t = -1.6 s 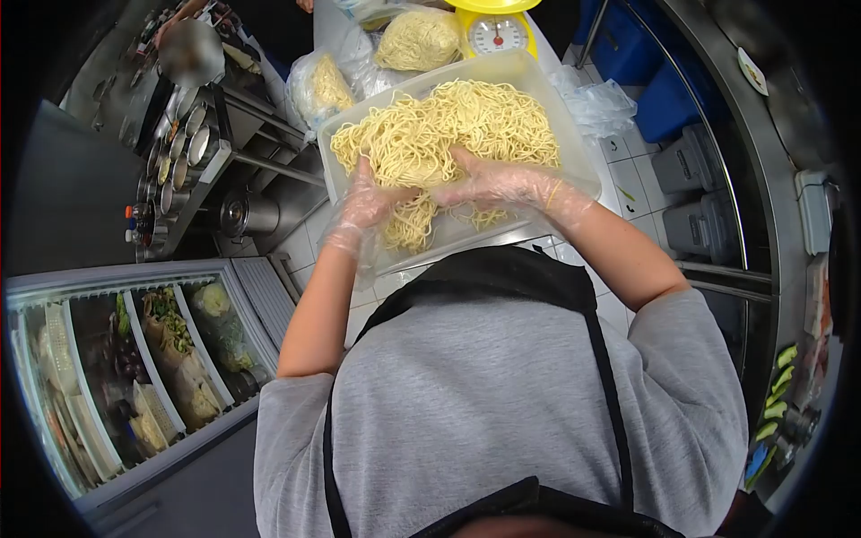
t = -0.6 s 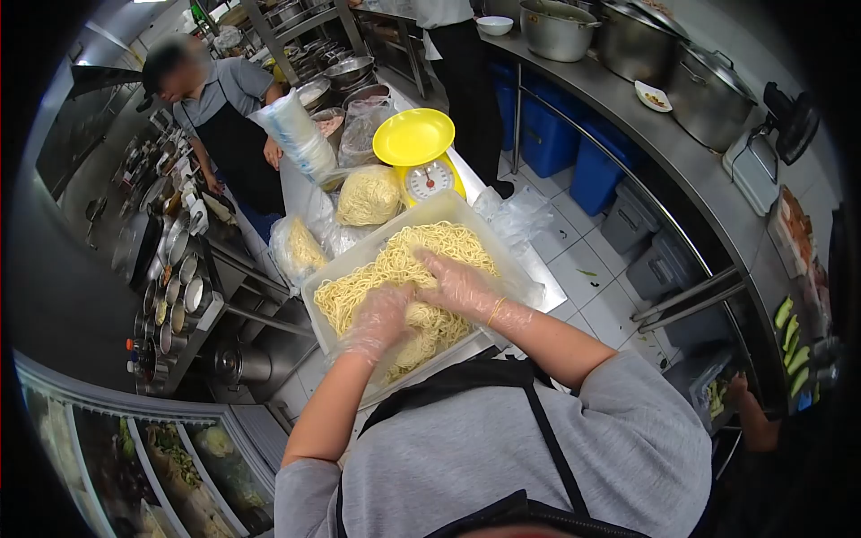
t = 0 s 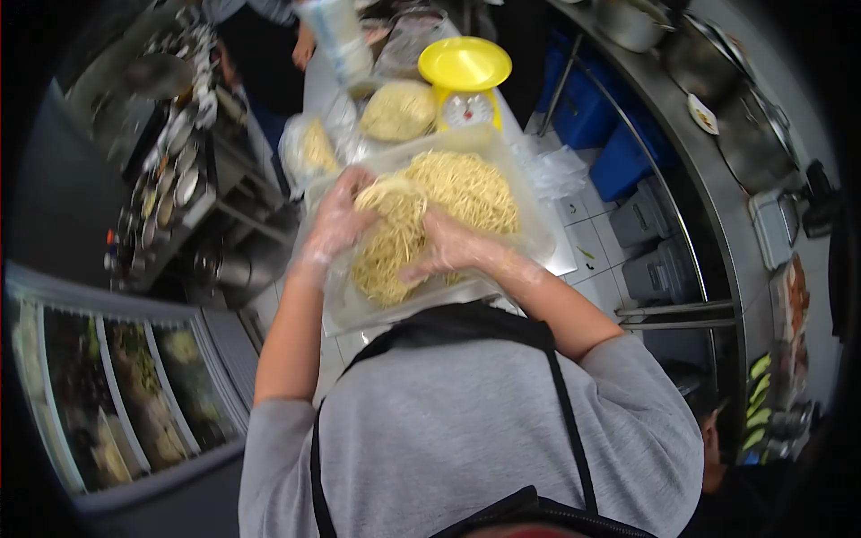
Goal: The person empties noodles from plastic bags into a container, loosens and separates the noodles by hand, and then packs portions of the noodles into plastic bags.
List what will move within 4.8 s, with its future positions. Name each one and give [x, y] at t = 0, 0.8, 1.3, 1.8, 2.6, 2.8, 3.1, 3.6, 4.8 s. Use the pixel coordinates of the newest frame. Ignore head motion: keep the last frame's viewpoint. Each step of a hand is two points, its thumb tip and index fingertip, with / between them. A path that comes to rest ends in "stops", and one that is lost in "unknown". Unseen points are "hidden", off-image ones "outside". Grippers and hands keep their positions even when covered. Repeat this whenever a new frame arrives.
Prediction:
pile of loose yellow noodles: [417, 218] [419, 216] [411, 226] [401, 218] [406, 218] [402, 220] stops
left hand: [376, 216]/[375, 182] [395, 268]/[417, 232] [374, 249]/[391, 198] [366, 230]/[371, 185] [374, 215]/[366, 170] [372, 181]/[363, 157] [362, 185]/[383, 183] [368, 198]/[345, 167] [375, 217]/[360, 175]
right hand: [405, 261]/[398, 206] [439, 199]/[443, 181] [432, 224]/[439, 204] [423, 248]/[427, 176] [411, 174]/[419, 149] [393, 216]/[391, 171] [384, 195]/[382, 159] [444, 211]/[433, 170] [410, 183]/[403, 160]

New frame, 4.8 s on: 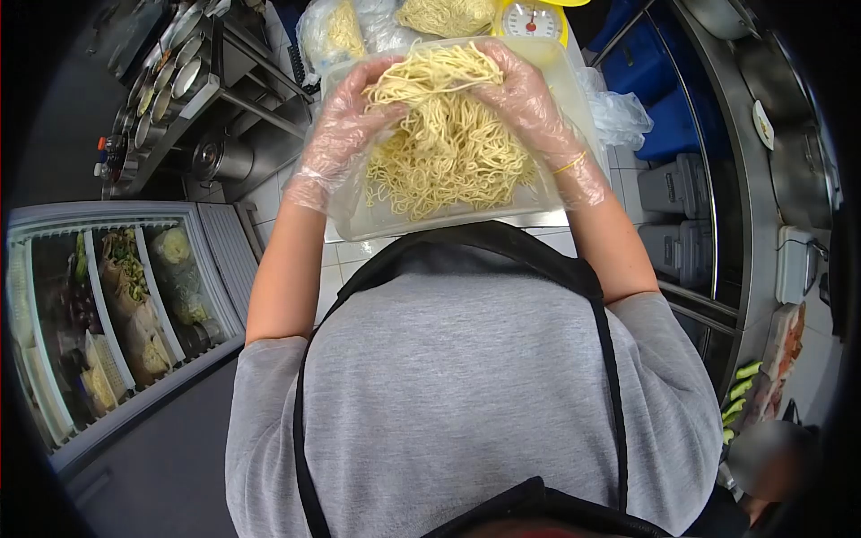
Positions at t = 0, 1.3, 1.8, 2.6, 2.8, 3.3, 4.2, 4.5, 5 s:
pile of loose yellow noodles: [441, 128] [447, 131] [442, 131] [450, 135] [449, 137] [444, 126] [462, 143] [465, 144] [466, 135]
left hand: [411, 114]/[398, 61] [417, 95]/[409, 65] [438, 131]/[415, 79] [384, 150]/[380, 99] [443, 125]/[427, 79] [407, 98]/[398, 58] [463, 106]/[447, 61] [457, 103]/[458, 82] [402, 115]/[402, 68]
right hand: [465, 81]/[460, 52] [431, 121]/[449, 78] [443, 134]/[441, 99] [511, 139]/[513, 94] [456, 142]/[455, 93] [476, 127]/[468, 83] [510, 135]/[494, 94] [526, 138]/[513, 89] [530, 143]/[523, 99]

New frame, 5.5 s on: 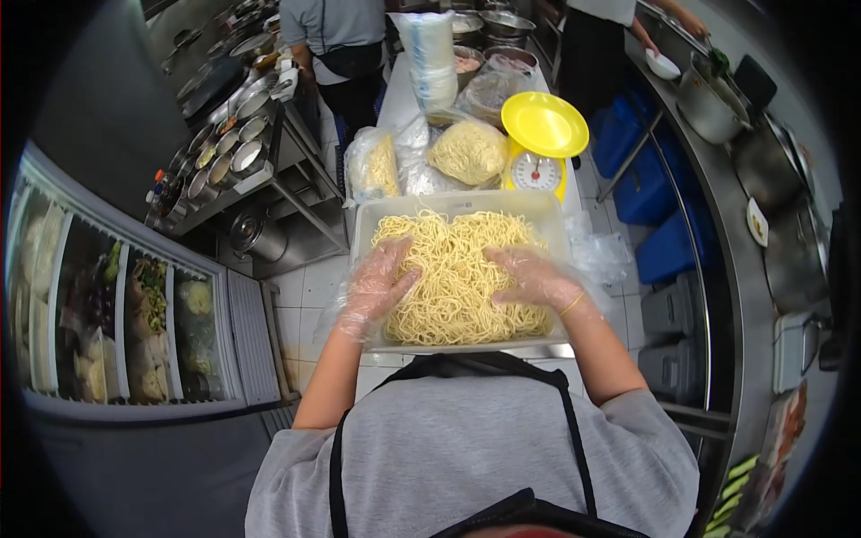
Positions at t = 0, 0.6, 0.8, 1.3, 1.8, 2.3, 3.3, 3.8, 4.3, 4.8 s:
clear plastic portion bag: hidden hidden hidden hidden [425, 12] [427, 8] [445, 215] [455, 206] [477, 232] [493, 235]
left hand: [417, 273]/[406, 240] [419, 260]/[416, 227] [410, 256]/[410, 226] [412, 259]/[412, 226] [414, 257]/[412, 229] [411, 257]/[413, 228] [399, 227]/[388, 183] [417, 284]/[414, 252] [446, 285]/[424, 177] [470, 246]/[468, 201]
right hand: [497, 299]/[491, 254] [446, 21]/[454, 3] [450, 18]/[453, 17] [455, 12]/[456, 12] outside outside [460, 300]/[464, 295] [493, 261]/[488, 243] [556, 211]/[547, 200] [492, 260]/[519, 207]

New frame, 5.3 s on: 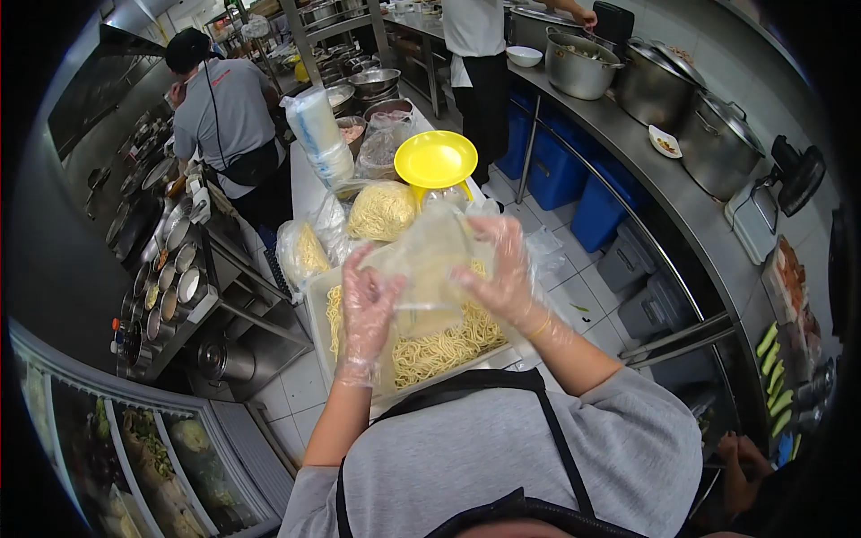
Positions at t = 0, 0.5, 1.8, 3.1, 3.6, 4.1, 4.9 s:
clear plastic portion bag: [428, 266] [411, 281] [372, 278] [375, 267] [374, 269] [370, 268] [358, 266]
handful of yellow noodles: hidden hidden hidden [430, 298] [426, 292] [424, 289] [408, 267]
left hand: [413, 287]/[383, 246] [430, 304]/[406, 238] [353, 307]/[349, 279] stops
right hand: [459, 262]/[469, 223] [433, 285]/[431, 274] [448, 316]/[438, 296] [445, 322]/[414, 290] [443, 306]/[418, 273] [436, 297]/[407, 272] [414, 271]/[387, 233]

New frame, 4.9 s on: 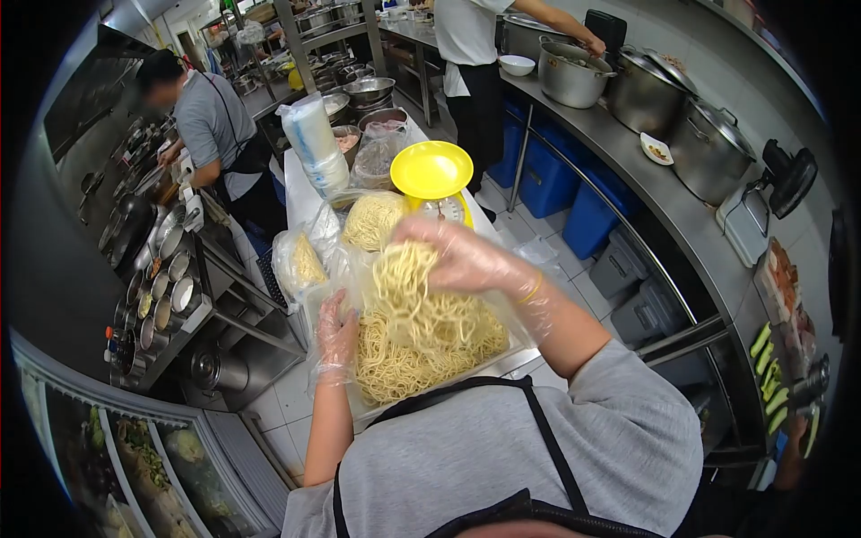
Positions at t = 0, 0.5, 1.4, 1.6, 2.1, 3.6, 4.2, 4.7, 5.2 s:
clear plastic portion bag: [355, 277] [366, 276] [356, 285] [357, 285] [363, 303] [382, 294] [378, 291] [351, 280] [342, 287]
handful of yellow noodles: [410, 280] [424, 299] [418, 292] [407, 306] [403, 318] [402, 315] [388, 288] [382, 262] [367, 276]
left hand: [352, 314]/[343, 292] [354, 314]/[345, 291] [355, 318]/[342, 290] [351, 316]/[336, 289] [379, 323]/[374, 294] [399, 314]/[387, 293] [363, 281]/[361, 272] [342, 262]/[327, 231] [346, 277]/[332, 254]
right hand: [416, 284]/[389, 246] [438, 308]/[412, 274] [431, 303]/[418, 265] [422, 321]/[405, 288] [411, 323]/[394, 299] [385, 322]/[370, 290] [402, 308]/[392, 273] [416, 292]/[415, 256] [394, 305]/[385, 261]

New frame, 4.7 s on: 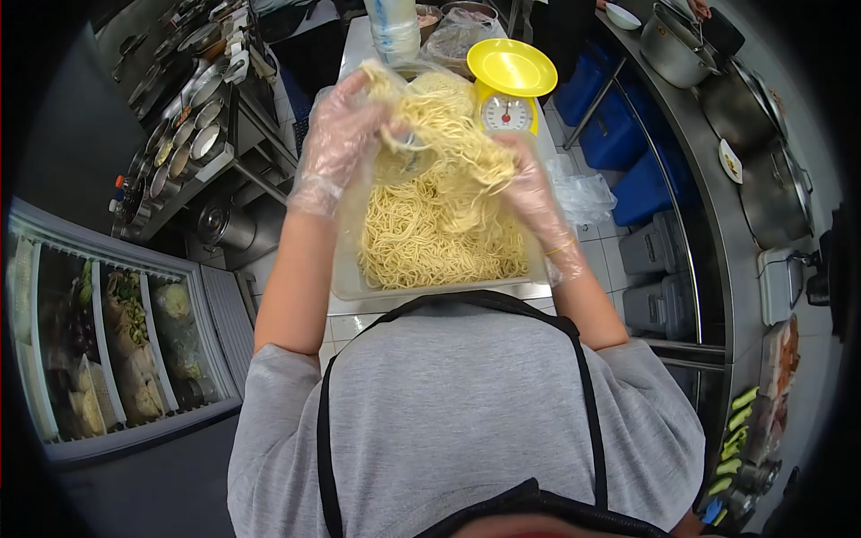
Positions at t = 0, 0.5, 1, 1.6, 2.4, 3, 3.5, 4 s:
clear plastic portion bag: [401, 134] [385, 144] [332, 77] [435, 186] [422, 176] [417, 170] [417, 164] [425, 157]
handful of yellow noodles: [441, 128] [419, 139] [316, 52] [433, 165] [425, 180] [418, 188] [417, 178] [426, 170]
left hand: [398, 109]/[388, 76] [393, 135]/[386, 105] [311, 14]/outside [427, 179]/[427, 112] [359, 169]/[380, 145] [372, 125]/[379, 101] [359, 140]/[378, 119] [396, 126]/[404, 94]
right hand: [467, 174]/[477, 138] [441, 178]/[444, 130] [483, 224]/[482, 161] [435, 147]/[423, 118] [465, 139]/[444, 118] [392, 161]/[379, 101] [455, 146]/[449, 122] [480, 114]/[477, 82]

